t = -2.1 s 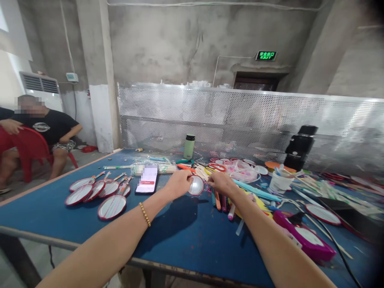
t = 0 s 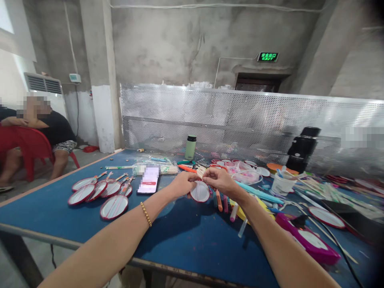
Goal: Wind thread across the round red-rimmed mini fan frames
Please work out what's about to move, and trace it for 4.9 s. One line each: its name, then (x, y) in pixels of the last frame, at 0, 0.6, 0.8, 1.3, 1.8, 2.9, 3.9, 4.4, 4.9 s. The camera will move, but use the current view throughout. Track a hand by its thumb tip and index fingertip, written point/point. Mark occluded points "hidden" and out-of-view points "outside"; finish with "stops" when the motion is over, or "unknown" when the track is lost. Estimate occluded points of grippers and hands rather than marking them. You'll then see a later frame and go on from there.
small round red-rimmed fan frame: (200, 191) (199, 189) (199, 189) (202, 190) (203, 190) (190, 173) (189, 169) (194, 172) (198, 181)
left hand: (194, 186)/(203, 185) (193, 185)/(203, 180) (192, 183)/(203, 179) (197, 185)/(207, 179) (201, 185)/(208, 181) (185, 167)/(192, 167) (182, 164)/(190, 162) (188, 166)/(196, 164) (192, 173)/(201, 170)
right hand: (202, 179)/(204, 179) (202, 178)/(202, 178) (202, 178)/(201, 178) (202, 177)/(202, 179) (205, 171)/(204, 175) (198, 181)/(198, 185) (193, 186)/(187, 183) (200, 180)/(202, 183) (203, 169)/(203, 172)

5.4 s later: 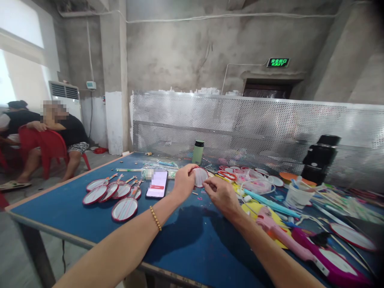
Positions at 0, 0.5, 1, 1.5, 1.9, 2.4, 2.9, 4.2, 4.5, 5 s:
small round red-rimmed fan frame: (200, 177) (198, 175) (197, 174) (198, 174) (198, 173) (199, 176) (209, 190) (209, 191) (210, 191) (204, 180)
left hand: (194, 173)/(200, 168) (192, 172)/(197, 167) (190, 171)/(196, 166) (191, 170)/(196, 166) (191, 170)/(196, 166) (194, 172)/(199, 168) (202, 183)/(207, 174) (203, 183)/(207, 180) (202, 184)/(208, 182) (198, 175)/(201, 173)
right hand: (203, 184)/(202, 186) (201, 182)/(202, 185) (200, 182)/(202, 188) (200, 182)/(203, 188) (199, 182)/(202, 188) (212, 173)/(213, 181) (210, 178)/(206, 180) (211, 177)/(211, 184) (211, 178)/(212, 185) (206, 180)/(209, 187)

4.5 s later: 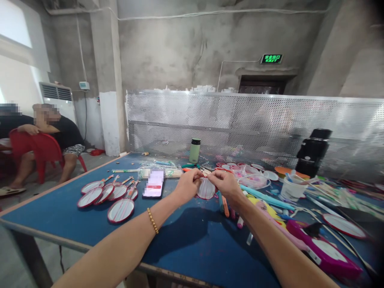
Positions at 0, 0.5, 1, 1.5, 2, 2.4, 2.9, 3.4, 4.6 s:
small round red-rimmed fan frame: (206, 188) (200, 177) (198, 175) (198, 175) (198, 174) (198, 176) (201, 186) (202, 187) (206, 194)
left hand: (198, 181)/(204, 179) (194, 172)/(197, 171) (192, 171)/(194, 168) (190, 172)/(193, 168) (190, 172)/(193, 168) (192, 172)/(195, 170) (194, 181)/(199, 179) (196, 183)/(200, 181) (199, 188)/(207, 181)
right hand: (207, 175)/(209, 182) (202, 177)/(205, 184) (200, 182)/(200, 182) (198, 183)/(199, 181) (198, 183)/(199, 180) (212, 172)/(213, 172) (225, 187)/(226, 183) (224, 190)/(225, 186) (209, 182)/(210, 187)

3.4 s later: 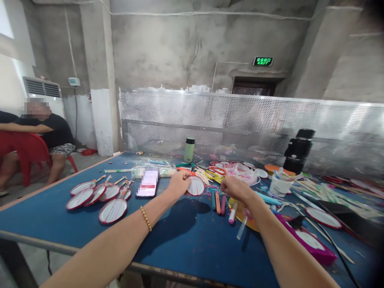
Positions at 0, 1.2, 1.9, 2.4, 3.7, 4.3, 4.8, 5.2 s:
small round red-rimmed fan frame: (196, 186) (199, 192) (198, 189) (197, 189) (203, 182) (203, 181) stops
red-rimmed mini fan with handle: (113, 211) (113, 211) (113, 211) (113, 211) (113, 211) (117, 207) (156, 201) (169, 205)
left hand: (190, 181)/(194, 180) (193, 186)/(201, 179) (195, 180)/(201, 177) (198, 182)/(201, 183) (119, 216)/(104, 196) (117, 208)/(109, 192) (156, 207)/(142, 181) (171, 210)/(155, 183)
right hand: (217, 187)/(218, 184) (202, 180)/(203, 185) (202, 180)/(201, 184) (200, 180)/(199, 183) (208, 175)/(206, 176) (209, 174)/(207, 176) stops

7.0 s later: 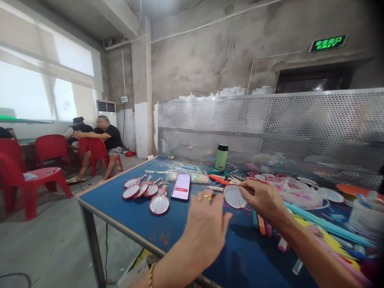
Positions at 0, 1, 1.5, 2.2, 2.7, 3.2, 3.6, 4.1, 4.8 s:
small round red-rimmed fan frame: (235, 196) (241, 196) (237, 197) (237, 201) (238, 199) (241, 197) (239, 197) (240, 199) (249, 205)
left hand: (222, 209)/(220, 195) (240, 188)/(246, 188) (241, 185)/(242, 188) (238, 194)/(246, 194) (239, 190)/(244, 192) (236, 195)/(247, 190) (234, 196)/(246, 191) (231, 196)/(249, 192) (246, 202)/(253, 195)
right hand: (240, 188)/(238, 190) (243, 187)/(242, 188) (240, 186)/(239, 188) (238, 186)/(239, 191) (240, 187)/(238, 189) (245, 185)/(243, 189) (243, 185)/(242, 188) (245, 184)/(243, 187) (244, 186)/(246, 193)

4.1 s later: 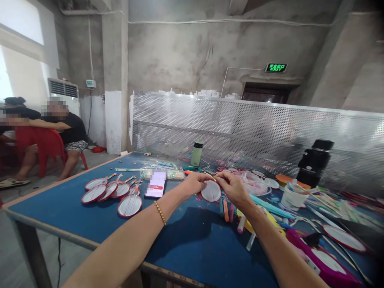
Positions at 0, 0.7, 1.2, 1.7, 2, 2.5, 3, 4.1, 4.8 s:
small round red-rimmed fan frame: (211, 191) (218, 196) (216, 194) (212, 190) (209, 190) (202, 182) (198, 177) stops
left hand: (204, 189)/(218, 184) (215, 194)/(222, 187) (214, 191)/(218, 185) (211, 188)/(213, 180) (207, 187)/(213, 181) (203, 173)/(203, 173) (198, 168)/(197, 167) (198, 167)/(197, 167) (195, 174)/(200, 169)
right hand: (216, 177)/(214, 181) (215, 179)/(216, 185) (219, 175)/(218, 179) (215, 175)/(217, 181) (212, 179)/(212, 183) (211, 180)/(208, 180) (209, 183)/(211, 182) stops

